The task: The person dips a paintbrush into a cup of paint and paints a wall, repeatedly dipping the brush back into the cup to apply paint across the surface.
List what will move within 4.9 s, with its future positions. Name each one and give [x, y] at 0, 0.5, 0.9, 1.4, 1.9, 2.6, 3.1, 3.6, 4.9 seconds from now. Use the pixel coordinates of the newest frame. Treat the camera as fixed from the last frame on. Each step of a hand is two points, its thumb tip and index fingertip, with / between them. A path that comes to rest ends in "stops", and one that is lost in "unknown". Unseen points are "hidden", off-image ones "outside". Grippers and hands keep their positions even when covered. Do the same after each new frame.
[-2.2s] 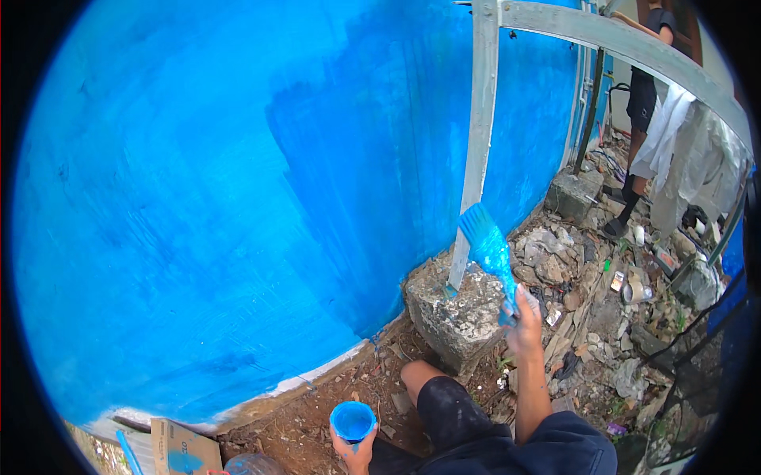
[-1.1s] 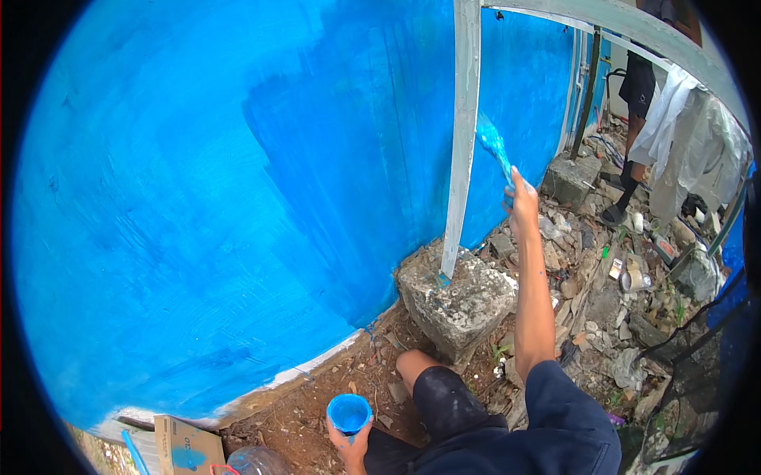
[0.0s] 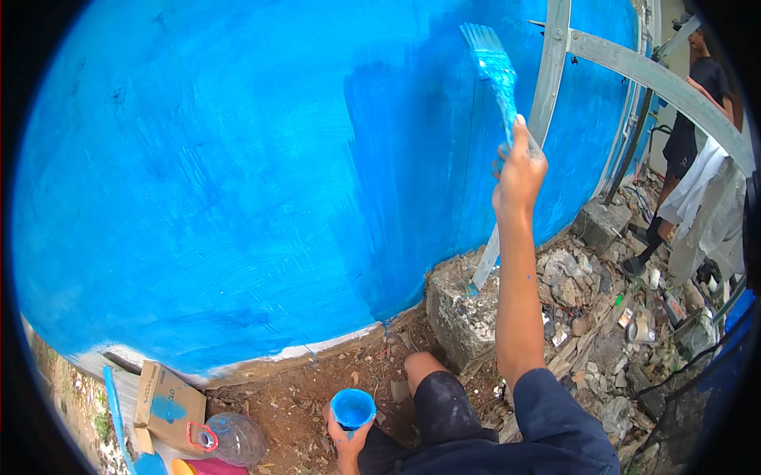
blue-stained wide paintbrush: [502, 83] [472, 231] [484, 95] [488, 72] [476, 160] [473, 228] [434, 325] [404, 355] [369, 389]
plastic cup of blue paint: [352, 411] [346, 417] [352, 414] [358, 402] [363, 401] [348, 380] [342, 380] [336, 395] [331, 394]
left hand: [372, 416]/[344, 400] [366, 420]/[339, 405] [371, 418]/[344, 402] [377, 408]/[351, 389] [380, 410]/[353, 389] [367, 390]/[342, 369] [354, 397]/[326, 368] [349, 411]/[321, 381] [342, 407]/[323, 380]
right hand: [522, 122]/[505, 128] [480, 251]/[470, 254] [495, 130]/[479, 138] [507, 121]/[487, 130] [494, 193]/[479, 199] [483, 254]/[474, 260] [456, 343]/[453, 340] [437, 361]/[435, 362] [393, 393]/[399, 391]

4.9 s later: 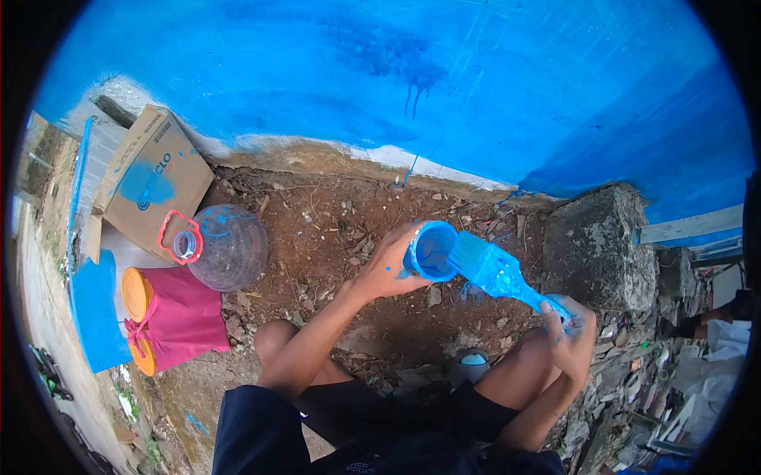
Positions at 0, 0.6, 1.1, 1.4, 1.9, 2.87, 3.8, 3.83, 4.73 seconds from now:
blue-stained wide paintbrush: [503, 278] [517, 240] [455, 214] [495, 208] [504, 212] [496, 207] [458, 207] [449, 208] [409, 198]
plastic cup of blue paint: [433, 252] [368, 213] [381, 226] [382, 234] [377, 240] [384, 247] [374, 247] stops
left hand: [436, 278]/[436, 225] [383, 236]/[362, 190] [395, 255]/[375, 201] [394, 261]/[374, 207] [390, 269]/[369, 214] [394, 273]/[376, 221] [387, 277]/[367, 222] stops
right hand: [542, 307]/[542, 305] [510, 273]/[507, 273] [457, 247]/[462, 242] [482, 233]/[484, 231] [491, 230]/[494, 230] [490, 233]/[485, 233] [458, 232]/[451, 235] [445, 232]/[439, 236] [414, 235]/[414, 231]

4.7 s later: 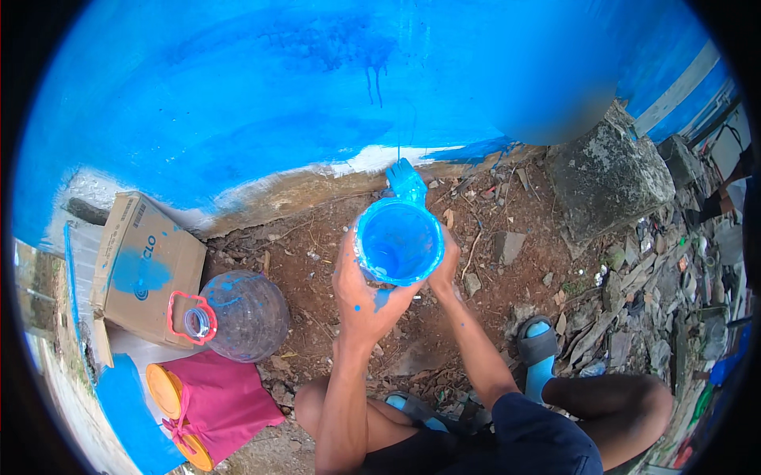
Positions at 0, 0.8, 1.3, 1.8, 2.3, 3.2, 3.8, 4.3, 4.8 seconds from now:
blue-stained wide paintbrush: [411, 191] [437, 178] [477, 174] [491, 170] [506, 165] [486, 182] [431, 187] [407, 189] [361, 192]
plastic cup of blue paint: [398, 242] [387, 248] [384, 237] [403, 236] [400, 243] [388, 244] [383, 242] [376, 243] [359, 254]
left hand: [425, 269]/[379, 218] [416, 269]/[363, 223] [415, 261]/[360, 212] [429, 263]/[381, 210] [434, 268]/[380, 215] [420, 269]/[365, 220] [418, 263]/[361, 214] [409, 264]/[353, 216] [396, 275]/[336, 224]
right hand: [431, 225]/[430, 222] [431, 207]/[439, 197] [472, 200]/[476, 197] [493, 196]/[494, 194] [504, 187]/[497, 192] [474, 203]/[466, 205] [432, 211]/[424, 218] [418, 212]/[410, 221] [390, 228]/[385, 230]

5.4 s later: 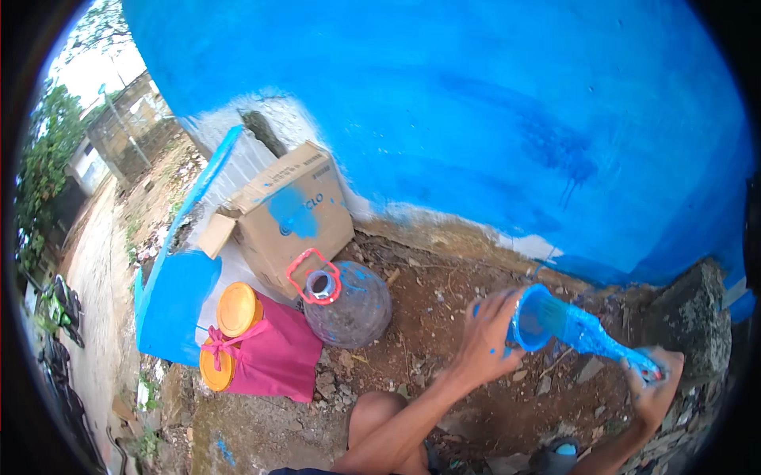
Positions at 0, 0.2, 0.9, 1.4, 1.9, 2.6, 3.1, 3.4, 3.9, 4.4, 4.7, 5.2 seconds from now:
blue-stained wide paintbrush: [587, 336] [574, 346] [578, 338] [618, 296] [603, 291] [527, 273] [588, 289] [528, 284] [519, 279] [520, 270] [528, 283] [517, 287]
plastic cup of blue paint: [529, 318] [550, 335] [563, 333] [506, 291] [501, 290] [485, 285] [490, 287] [498, 288] [488, 282] [474, 281] [468, 277] [466, 276]
left hand: [522, 346]/[525, 288] [544, 355]/[547, 300] [565, 357]/[557, 293] [519, 315]/[497, 270] [520, 312]/[491, 266] [511, 308]/[472, 261] [513, 309]/[478, 262] [519, 310]/[487, 265] [514, 304]/[479, 261] [498, 303]/[461, 260] [497, 299]/[456, 255] [496, 298]/[455, 255]
right hand: [626, 367]/[638, 363] [614, 360]/[630, 343] [607, 342]/[615, 327] [646, 331]/[635, 336] [592, 308]/[588, 306] [534, 302]/[538, 297] [576, 310]/[582, 309] [519, 319]/[526, 312] [518, 311]/[519, 312] [509, 288]/[505, 290] [516, 309]/[504, 308] [512, 313]/[496, 314]

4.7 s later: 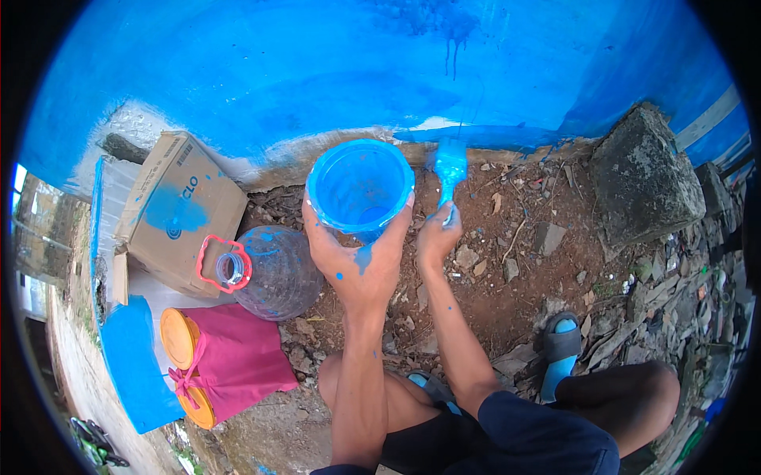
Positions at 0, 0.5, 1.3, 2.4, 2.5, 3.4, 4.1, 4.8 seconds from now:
blue-stained wide paintbrush: [449, 172] [440, 180] [407, 170] [528, 172] [520, 162] [473, 152] [507, 151] [530, 150]
plastic cup of blue paint: [360, 189] [359, 189] [354, 191] [344, 189] [353, 188] [369, 182] [366, 185] [363, 182]
left hand: [406, 200]/[337, 171] [405, 200]/[336, 171] [403, 201]/[338, 177] [388, 194]/[322, 175] [398, 193]/[330, 171] [416, 191]/[351, 167] [411, 193]/[345, 169] [407, 189]/[342, 166]
right hand: [447, 203]/[436, 207] [446, 210]/[429, 216] [414, 196]/[407, 201] [514, 198]/[521, 194] [511, 192]/[517, 186] [472, 184]/[476, 178] [500, 182]/[504, 177] [520, 187]/[528, 181]

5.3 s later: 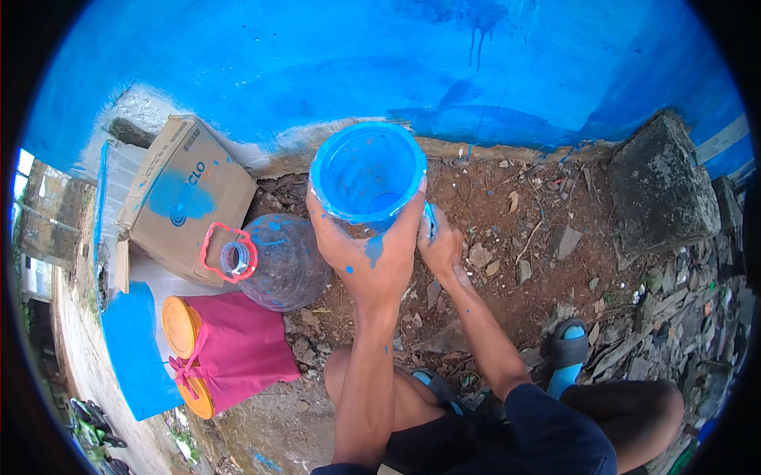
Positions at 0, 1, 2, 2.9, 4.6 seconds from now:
blue-stained wide paintbrush: [428, 204] [484, 156] [445, 144] [434, 149] [549, 79]
plastic cup of blue paint: [369, 175] [365, 176] [362, 174] [369, 171] [417, 161]
left hand: [418, 184]/[344, 155] [417, 184]/[340, 155] [415, 181]/[338, 154] [419, 183]/[345, 156] [470, 174]/[391, 134]
right hand: [425, 216]/[430, 207] [470, 195]/[468, 193] [447, 175]/[449, 178] [438, 193]/[440, 190] [586, 131]/[597, 106]

